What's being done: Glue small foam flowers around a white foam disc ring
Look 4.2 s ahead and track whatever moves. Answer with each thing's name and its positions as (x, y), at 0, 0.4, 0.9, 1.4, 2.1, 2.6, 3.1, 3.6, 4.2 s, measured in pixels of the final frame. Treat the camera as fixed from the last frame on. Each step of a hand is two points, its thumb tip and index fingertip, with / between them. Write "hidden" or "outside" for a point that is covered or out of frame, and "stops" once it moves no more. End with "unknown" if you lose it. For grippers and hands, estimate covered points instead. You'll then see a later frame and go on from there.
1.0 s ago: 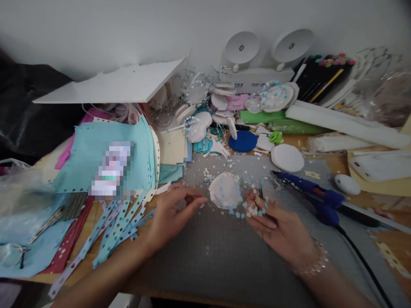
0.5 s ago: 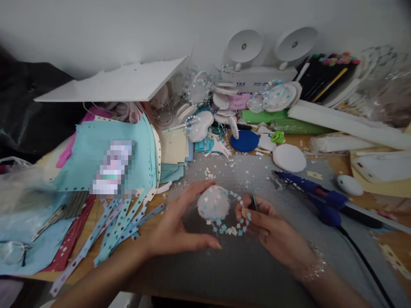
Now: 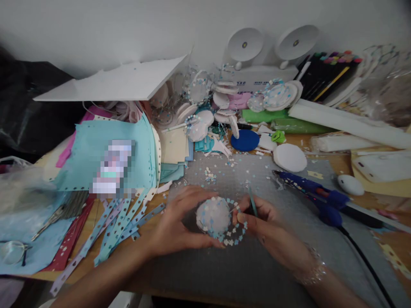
white foam disc with flower ring: (219, 219) (220, 222) (222, 214) (226, 223) (263, 179) (229, 209) (230, 207) (239, 196) (242, 191)
dark teal tweezers: (253, 205) (254, 208) (255, 203) (253, 204) (276, 194) (255, 200) (255, 199) (256, 191) (264, 201)
left hand: (222, 252)/(220, 197) (220, 250)/(220, 199) (215, 251)/(214, 188) (206, 211)/(210, 214) (173, 175)/(175, 197) (182, 183)/(172, 211) (206, 200)/(195, 194) (194, 210)/(210, 197) (150, 212)/(237, 200)
right hand: (237, 213)/(239, 215) (238, 218)/(241, 219) (241, 213)/(245, 217) (243, 211)/(242, 213) (273, 185)/(277, 191) (245, 202)/(244, 200) (245, 200)/(246, 204) (257, 193)/(252, 196) (261, 195)/(262, 198)

